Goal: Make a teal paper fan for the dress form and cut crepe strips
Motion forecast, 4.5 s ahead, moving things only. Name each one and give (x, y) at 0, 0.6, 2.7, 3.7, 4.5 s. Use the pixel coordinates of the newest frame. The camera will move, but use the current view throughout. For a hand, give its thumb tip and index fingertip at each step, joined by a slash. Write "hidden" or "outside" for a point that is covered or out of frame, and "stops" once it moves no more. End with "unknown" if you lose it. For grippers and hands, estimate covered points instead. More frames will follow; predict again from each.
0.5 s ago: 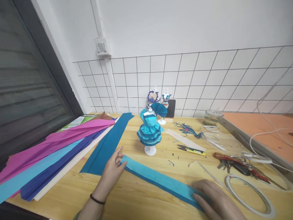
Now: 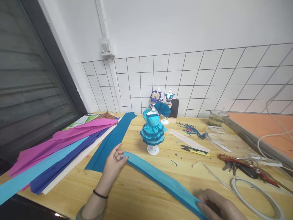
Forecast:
turquoise crepe strip with dark teal edge: (163, 180) (153, 184) (129, 169) (135, 172) (145, 167)
left hand: (128, 155)/(122, 144) (125, 151)/(119, 143) (136, 157)/(130, 143) (138, 165)/(139, 152) (116, 153)/(113, 145)

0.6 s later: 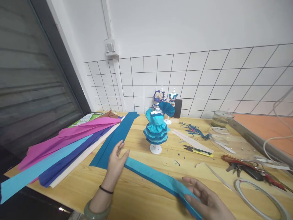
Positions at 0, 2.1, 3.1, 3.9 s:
turquoise crepe strip with dark teal edge: (159, 179) (135, 164) (141, 168) (149, 164)
left hand: (129, 149)/(123, 141) (139, 155)/(134, 142) (142, 163)/(142, 151) (120, 151)/(117, 143)
right hand: (184, 192)/(181, 182) (148, 198)/(148, 184) (150, 194)/(154, 196) (156, 190)/(165, 199)

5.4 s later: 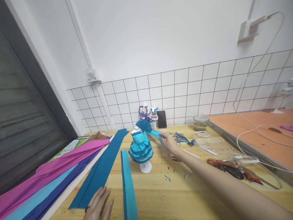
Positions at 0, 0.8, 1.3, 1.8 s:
wide turquoise crepe paper sheet: (156, 134) (199, 171) hidden outside
left hand: (109, 202)/(110, 191) outside/(142, 192) outside outside/(103, 212)

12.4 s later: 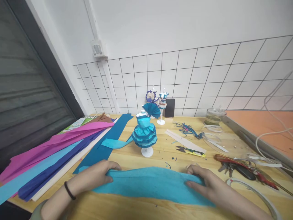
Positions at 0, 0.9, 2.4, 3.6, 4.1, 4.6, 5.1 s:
wide turquoise crepe paper sheet: (149, 183) (154, 174) (150, 167) (152, 165) stops
left hand: (111, 180)/(122, 172) (143, 194)/(148, 171) (130, 169)/(138, 171) (121, 156)/(114, 160) stops
right hand: (188, 181)/(189, 183) (195, 173)/(189, 163) (198, 177)/(197, 185) (197, 167)/(199, 173) (196, 165)/(199, 173) (198, 166)/(200, 170) (174, 191)/(167, 167)

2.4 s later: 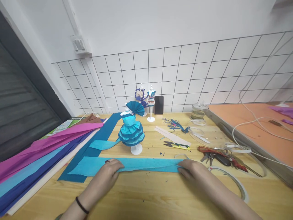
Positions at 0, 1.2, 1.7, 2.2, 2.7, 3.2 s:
left hand: (118, 169)/(126, 170) (109, 157)/(101, 161) (109, 157)/(101, 161) (109, 157)/(101, 160) (108, 157)/(101, 161) (97, 161)/(96, 160)
right hand: (181, 169)/(180, 177) (181, 159)/(184, 165) (181, 158)/(184, 165) (183, 159)/(185, 162) (160, 185)/(154, 163) (160, 185)/(153, 167)

